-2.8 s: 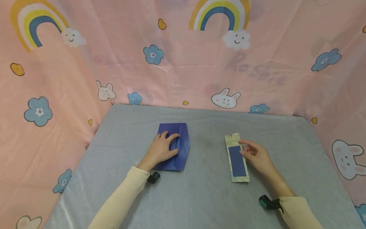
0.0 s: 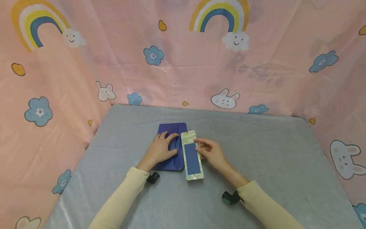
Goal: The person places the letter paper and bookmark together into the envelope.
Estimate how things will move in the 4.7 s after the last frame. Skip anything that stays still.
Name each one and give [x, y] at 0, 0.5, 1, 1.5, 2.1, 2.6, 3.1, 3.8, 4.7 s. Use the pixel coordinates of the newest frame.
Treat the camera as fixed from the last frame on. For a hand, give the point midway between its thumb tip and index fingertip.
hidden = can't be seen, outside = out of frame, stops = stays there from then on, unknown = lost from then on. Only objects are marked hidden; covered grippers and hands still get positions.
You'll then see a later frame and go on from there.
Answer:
blue bookmark with folded green patterned letter paper: [192, 156] [190, 157] [186, 154] [183, 151] [181, 149] [180, 149] [179, 150] [179, 151] [179, 147]
right hand: [199, 145] [199, 147] [196, 144] [192, 142] [190, 140] [192, 139] [190, 141] [189, 141] [189, 138]

